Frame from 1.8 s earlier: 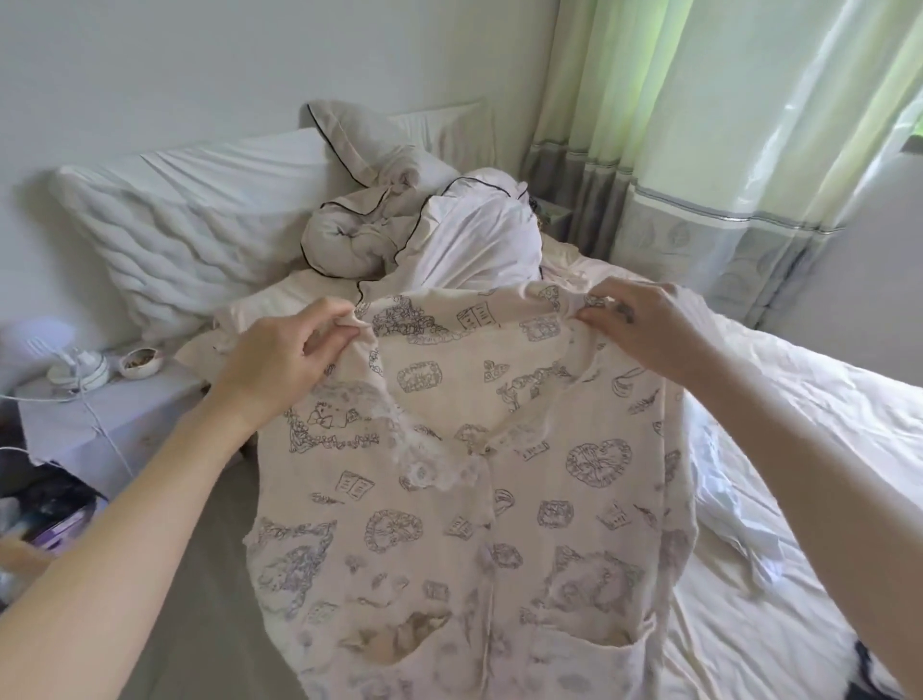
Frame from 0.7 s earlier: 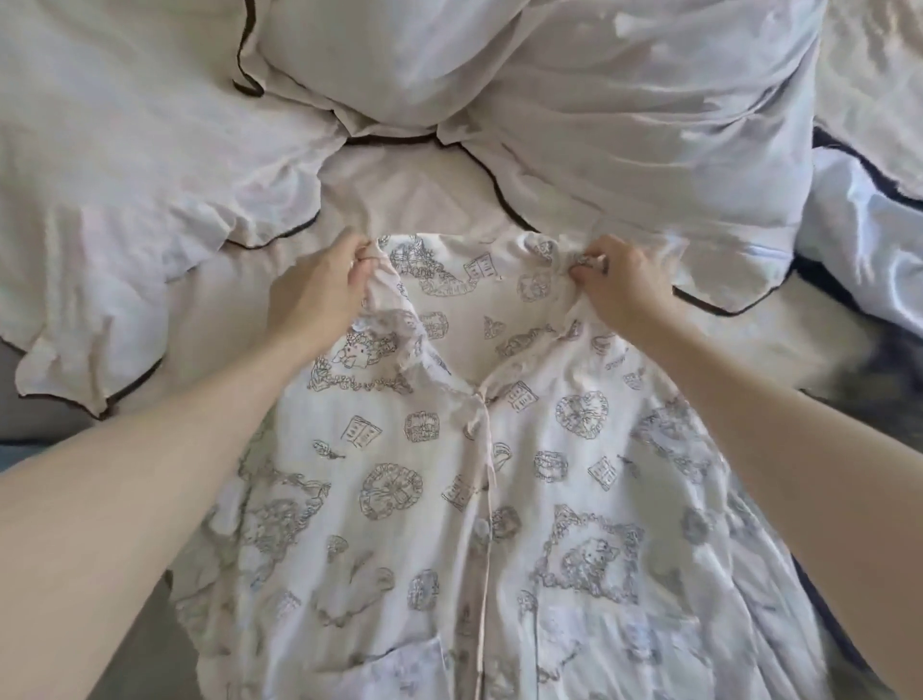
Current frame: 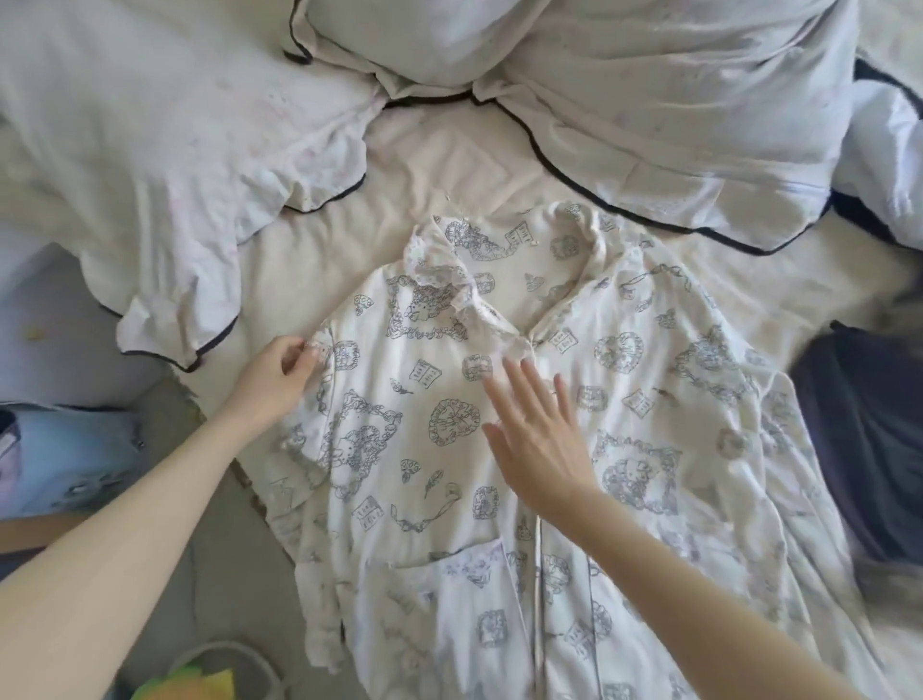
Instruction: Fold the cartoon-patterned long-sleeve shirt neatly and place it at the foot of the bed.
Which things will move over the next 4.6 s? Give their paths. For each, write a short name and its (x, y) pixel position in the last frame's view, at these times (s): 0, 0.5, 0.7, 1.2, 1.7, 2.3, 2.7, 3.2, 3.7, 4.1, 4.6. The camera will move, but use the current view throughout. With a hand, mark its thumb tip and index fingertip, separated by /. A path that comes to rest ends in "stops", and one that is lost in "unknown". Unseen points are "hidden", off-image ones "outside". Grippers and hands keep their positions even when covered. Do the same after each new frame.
cream cartoon-patterned long-sleeve shirt: (541, 476) (510, 493) (489, 499) (506, 496) (494, 501) (478, 506) (477, 497) (449, 532) (532, 513) (546, 515) (560, 526)
left hand: (315, 347)/(312, 344) (291, 464)/(283, 447) (200, 430)/(203, 425) (304, 415)/(311, 406) (214, 383)/(214, 375) (130, 439)/(112, 441) (94, 437)/(65, 445) (151, 406)/(92, 451) (412, 508)/(415, 459) (424, 541)/(417, 519) (581, 658)/(590, 598)
right hand: (483, 418)/(483, 368) (416, 482)/(430, 442) (409, 483)/(432, 441) (408, 484)/(433, 441) (409, 486)/(433, 440) (410, 485)/(437, 439) (411, 489)/(434, 438) (407, 504)/(429, 455) (570, 614)/(583, 551) (584, 642)/(588, 584) (688, 663)/(692, 612)

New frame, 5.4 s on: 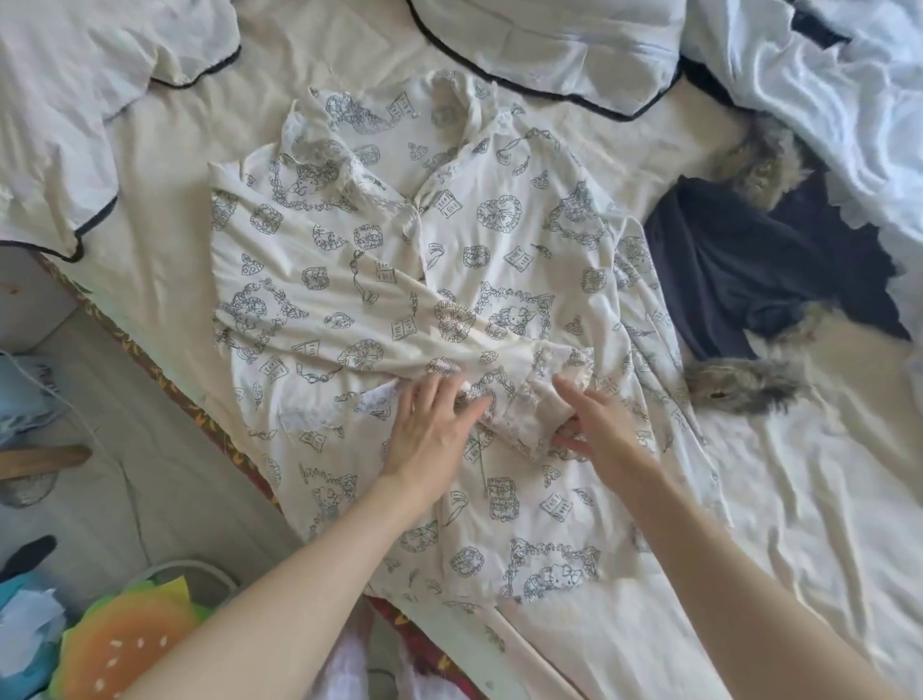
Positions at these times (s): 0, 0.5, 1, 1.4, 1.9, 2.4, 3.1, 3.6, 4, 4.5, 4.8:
cream cartoon-patterned long-sleeve shirt: (447, 346) (453, 343) (447, 352) (410, 340) (354, 302) (368, 309) (423, 332) (437, 333) (441, 337) (500, 363) (463, 348)
left hand: (449, 421)/(487, 382) (503, 485)/(531, 459) (293, 393)/(306, 370) (237, 303)/(241, 310) (232, 340)/(218, 346) (226, 319)/(232, 331) (441, 424)/(465, 406) (493, 429)/(515, 388) (517, 447)/(522, 393) (558, 350)/(567, 354) (567, 394)/(564, 377)
right hand: (548, 380)/(550, 402) (603, 432)/(603, 446) (518, 371)/(554, 341) (319, 230)/(347, 217) (240, 153)/(244, 161) (278, 179)/(288, 160) (528, 488)/(527, 451) (620, 443)/(620, 430) (701, 451)/(705, 463) (867, 375)/(852, 361) (629, 505)/(614, 478)

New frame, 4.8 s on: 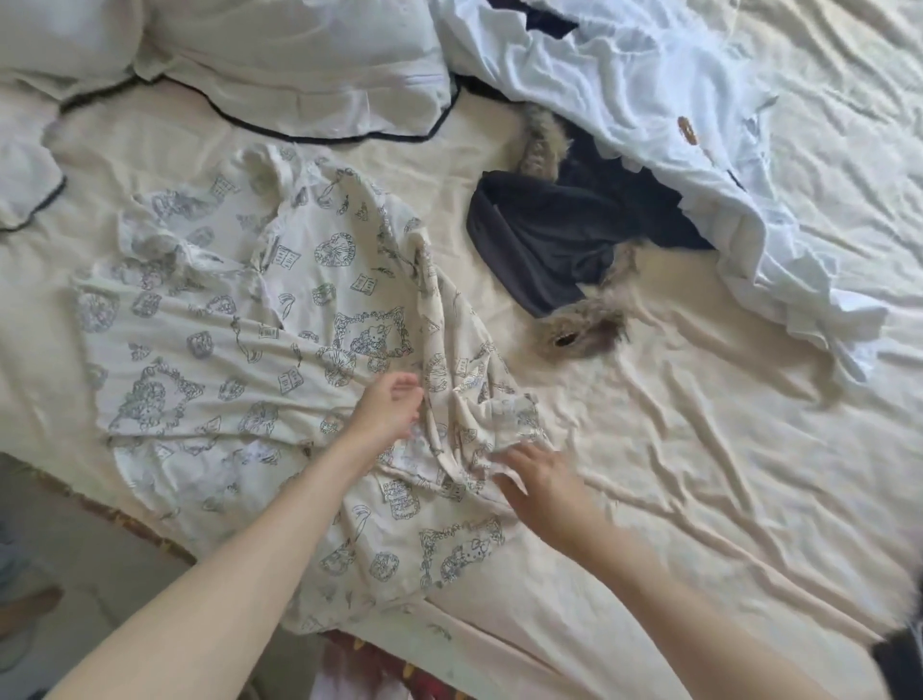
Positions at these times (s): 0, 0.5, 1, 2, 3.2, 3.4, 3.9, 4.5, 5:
cream cartoon-patterned long-sleeve shirt: (310, 378) (317, 374) (310, 380) (294, 370) (303, 359) (295, 363) (286, 370) (282, 373) (284, 377)
left hand: (422, 389)/(422, 374) (439, 368)/(441, 371) (430, 388)/(423, 363) (323, 255)/(305, 234) (299, 364)/(287, 362) (290, 414)/(286, 420) (258, 449)/(268, 465) (216, 498)/(211, 494) (159, 505)/(185, 503)
right hand: (493, 467)/(483, 447) (494, 404)/(500, 409) (415, 520)/(409, 515) (384, 277)/(383, 291) (348, 384)/(350, 394) (309, 415)/(331, 425) (293, 461)/(319, 484) (301, 522)/(312, 528) (465, 464)/(470, 462)

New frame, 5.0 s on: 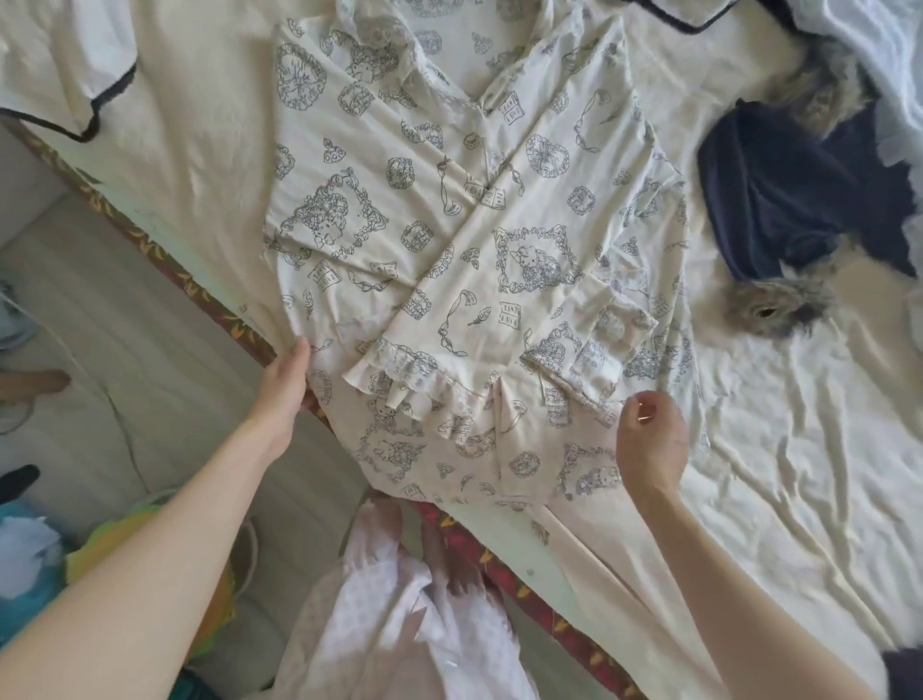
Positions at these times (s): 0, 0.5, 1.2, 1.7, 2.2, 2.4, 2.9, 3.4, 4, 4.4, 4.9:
cream cartoon-patterned long-sleeve shirt: (476, 245) (489, 268) (526, 343) (544, 333) (508, 197) (496, 149) (482, 138) (478, 136) (479, 146) (476, 146) (484, 149)
left hand: (304, 333)/(310, 339) (367, 498)/(370, 509) (313, 606)/(321, 610) (301, 474)/(312, 473) (212, 144)/(221, 138) (213, 45)/(219, 29) (306, 39)/(301, 37) outside (359, 229)/(347, 185) (305, 271)/(280, 267) (283, 284)/(284, 283)
right hand: (638, 398)/(634, 397) (671, 435)/(677, 447) (783, 529)/(793, 530) (796, 413)/(793, 410) (797, 118)/(790, 104) (744, 41)/(759, 35) (625, 40)/(615, 45) (535, 6)/outside (649, 233)/(663, 189) (674, 252)/(663, 266) (706, 252)/(705, 250)

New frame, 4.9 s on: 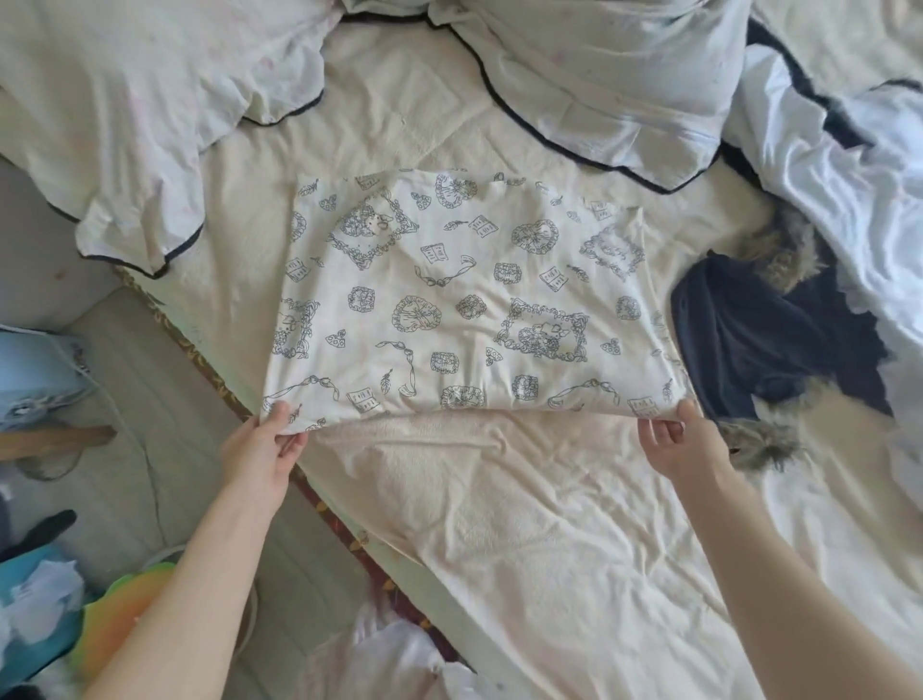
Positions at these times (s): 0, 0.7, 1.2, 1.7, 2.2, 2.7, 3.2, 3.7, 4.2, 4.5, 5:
cream cartoon-patterned long-sleeve shirt: (469, 303) (489, 482) (495, 497) (598, 504) (597, 478) (602, 479) (596, 502) (596, 603) (586, 520) (593, 520) (574, 492)
left hand: (291, 408)/(292, 408) (288, 580)/(284, 584) (318, 566)/(312, 564) (693, 569)/(688, 545) (528, 585)/(545, 535) (537, 563)/(524, 528) (530, 586)/(521, 568) (509, 645)/(511, 642) (526, 496)/(484, 472) (542, 491)/(528, 482) (509, 446)/(477, 434)
right hand: (669, 398)/(668, 396) (691, 594)/(690, 589) (498, 582)/(486, 548) (733, 563)/(695, 548) (659, 540)/(669, 546) (666, 563)/(666, 565) (660, 580)/(659, 585) (687, 663)/(717, 687) (667, 518)/(670, 497) (628, 536)/(642, 498) (589, 525)/(597, 473)

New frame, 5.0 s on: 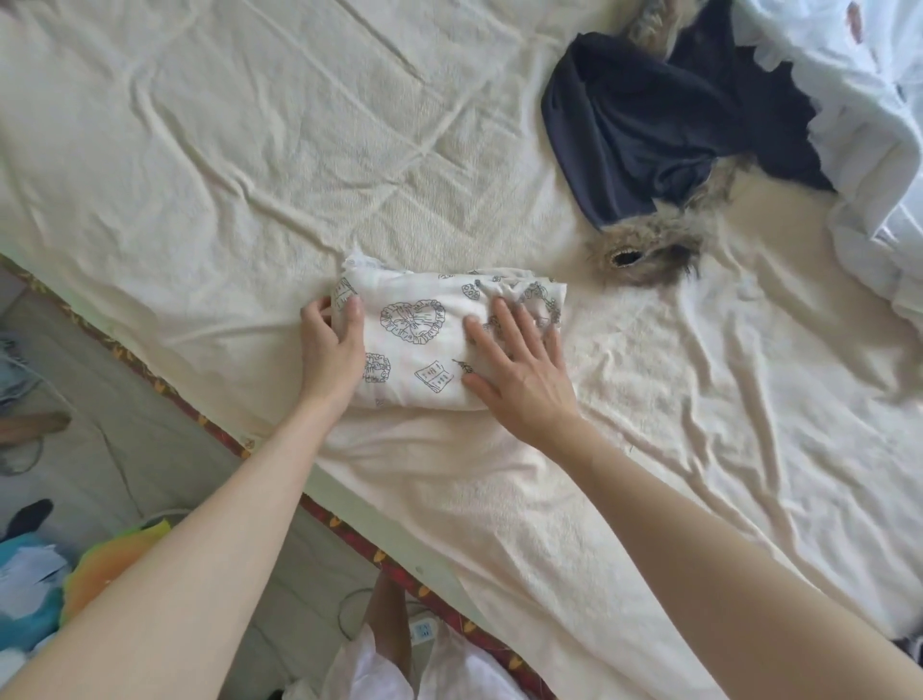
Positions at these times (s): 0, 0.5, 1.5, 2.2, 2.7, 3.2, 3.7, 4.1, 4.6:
cream cartoon-patterned long-sleeve shirt: (447, 339) (450, 340) (530, 661) outside outside outside outside outside outside
left hand: (353, 296)/(331, 298) (369, 310)/(358, 309) (422, 529)/(399, 470) outside outside outside outside outside outside
right hand: (467, 370)/(471, 314) (500, 352)/(538, 297) (624, 620)/(670, 553) outside outside outside outside outside outside

